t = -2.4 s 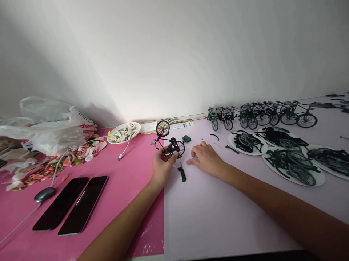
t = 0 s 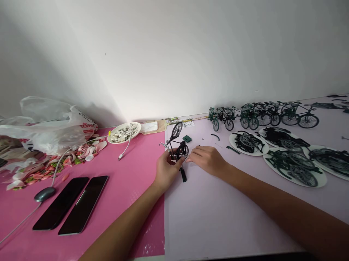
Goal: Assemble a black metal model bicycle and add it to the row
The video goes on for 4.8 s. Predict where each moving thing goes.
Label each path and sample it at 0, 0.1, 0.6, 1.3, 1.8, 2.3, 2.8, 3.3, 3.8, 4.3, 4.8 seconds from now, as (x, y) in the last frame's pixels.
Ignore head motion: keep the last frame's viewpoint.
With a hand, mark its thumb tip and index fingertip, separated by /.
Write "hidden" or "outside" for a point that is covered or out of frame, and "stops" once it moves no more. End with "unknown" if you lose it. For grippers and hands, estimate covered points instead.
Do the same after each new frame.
right hand: (187, 158)/(194, 163) (187, 157)/(194, 163) (191, 155)/(190, 160) (189, 156)/(188, 159) (187, 155)/(196, 160) (190, 156)/(192, 159) (188, 155)/(194, 161) (189, 154)/(197, 163) (189, 154)/(195, 161) (190, 155)/(191, 156) (189, 153)/(196, 161)

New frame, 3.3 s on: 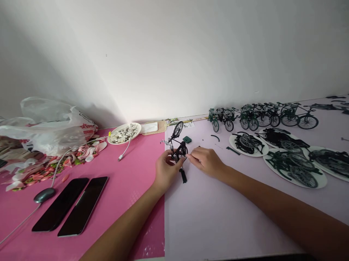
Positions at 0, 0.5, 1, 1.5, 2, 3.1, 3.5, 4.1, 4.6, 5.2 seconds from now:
right hand: (189, 155)/(197, 164) (189, 155)/(196, 162) (190, 156)/(191, 157) (189, 154)/(196, 162) (189, 155)/(197, 162) (190, 154)/(198, 161) (188, 156)/(191, 160) stops

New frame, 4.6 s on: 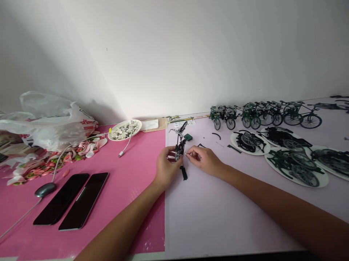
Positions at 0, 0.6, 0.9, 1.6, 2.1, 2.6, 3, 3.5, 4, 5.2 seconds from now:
right hand: (188, 156)/(189, 158) (189, 154)/(191, 156) (190, 154)/(191, 156) (191, 153)/(192, 156) (192, 154)/(193, 158) (191, 153)/(193, 156) (189, 154)/(191, 156) (189, 154)/(192, 157) (188, 152)/(191, 157) (187, 148)/(193, 156)

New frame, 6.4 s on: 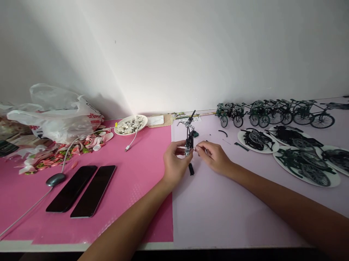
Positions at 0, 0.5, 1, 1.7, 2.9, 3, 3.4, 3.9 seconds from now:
left hand: (192, 151)/(187, 143) (192, 153)/(189, 144) (193, 152)/(189, 143) (199, 154)/(193, 141) (194, 152)/(191, 142) (194, 152)/(191, 142) (194, 152)/(190, 141) (190, 150)/(187, 140)

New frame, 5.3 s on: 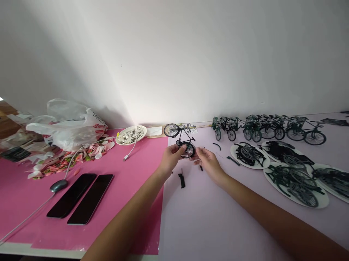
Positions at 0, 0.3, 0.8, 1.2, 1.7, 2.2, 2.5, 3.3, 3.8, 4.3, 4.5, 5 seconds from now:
black model bicycle: (181, 138) (181, 138) (162, 136) (161, 137) (165, 136) (166, 137) (165, 137) (165, 138) (160, 137) (160, 137) (161, 137) (164, 138)
left hand: (188, 145)/(185, 152) (189, 145)/(187, 148) (170, 140)/(169, 146) (167, 143)/(166, 146) (171, 144)/(170, 145) (173, 145)/(172, 146) (173, 144)/(171, 145) (173, 143)/(172, 146) (167, 139)/(167, 144) (168, 140)/(168, 144) (169, 141)/(168, 145) (173, 142)/(172, 147)
right hand: (195, 148)/(192, 153) (196, 147)/(195, 149) (211, 140)/(210, 140) (222, 136)/(215, 134) (222, 156)/(217, 150) (218, 154)/(214, 151) (207, 148)/(206, 152) (211, 140)/(211, 142) (212, 140)/(211, 139) (210, 149)/(208, 150) (203, 152)/(203, 150) (204, 156)/(200, 156)

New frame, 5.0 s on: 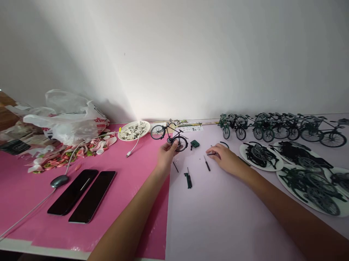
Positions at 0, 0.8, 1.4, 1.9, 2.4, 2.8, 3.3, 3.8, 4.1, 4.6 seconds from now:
black model bicycle: (170, 135) (178, 138) (178, 138) (177, 138) (178, 138) (178, 138) (180, 140) stops
black U-shaped kickstand: (212, 154) (198, 163) (195, 166) (197, 161) (203, 161) (199, 162) (202, 157) stops
left hand: (180, 140)/(178, 145) (187, 143)/(184, 150) (187, 144)/(185, 150) (187, 143)/(184, 149) (186, 143)/(184, 150) (187, 144)/(185, 150) (189, 144)/(188, 151) stops
right hand: (211, 155)/(207, 154) (198, 161)/(194, 162) (196, 165)/(191, 166) (200, 163)/(192, 163) (199, 163)/(204, 166) (199, 159)/(198, 164) (204, 155)/(198, 156) (201, 157)/(198, 156) (201, 157)/(198, 159) (202, 157)/(201, 161)

